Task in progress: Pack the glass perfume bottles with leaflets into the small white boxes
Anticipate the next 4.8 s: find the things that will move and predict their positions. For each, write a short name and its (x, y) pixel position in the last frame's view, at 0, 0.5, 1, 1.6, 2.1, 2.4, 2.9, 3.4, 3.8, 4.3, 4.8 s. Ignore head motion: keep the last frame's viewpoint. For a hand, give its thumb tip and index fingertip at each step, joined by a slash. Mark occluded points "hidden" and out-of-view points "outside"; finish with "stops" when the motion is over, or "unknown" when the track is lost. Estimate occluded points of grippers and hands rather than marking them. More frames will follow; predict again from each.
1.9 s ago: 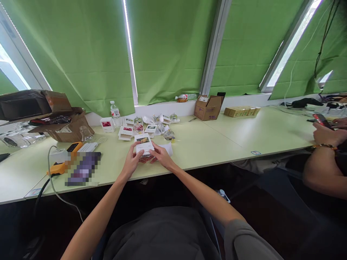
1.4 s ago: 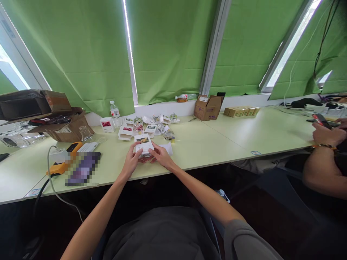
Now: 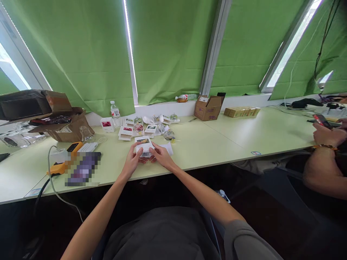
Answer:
white paper leaflets: (168, 148) (168, 148) (168, 148) (168, 148) (168, 148) (168, 148) (168, 148) (168, 148) (168, 148) (168, 148) (160, 150)
right hand: (150, 149)/(150, 140) (150, 149)/(150, 141) (150, 150)/(150, 141) (150, 150)/(150, 141) (150, 149)/(151, 141) (150, 150)/(148, 143) (149, 151)/(148, 143) (148, 154)/(151, 140) (149, 152)/(148, 145) (148, 151)/(145, 151) (147, 155)/(145, 156)

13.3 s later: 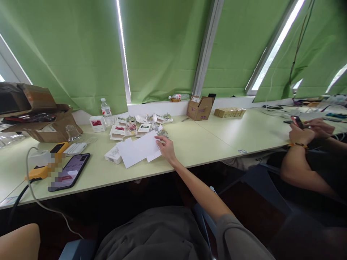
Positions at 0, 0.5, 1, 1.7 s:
white paper leaflets: (139, 149) (139, 147) (141, 141) (133, 147)
right hand: (158, 141)/(155, 138) (159, 142)/(156, 136) (159, 142)/(159, 135) (152, 145)/(151, 141)

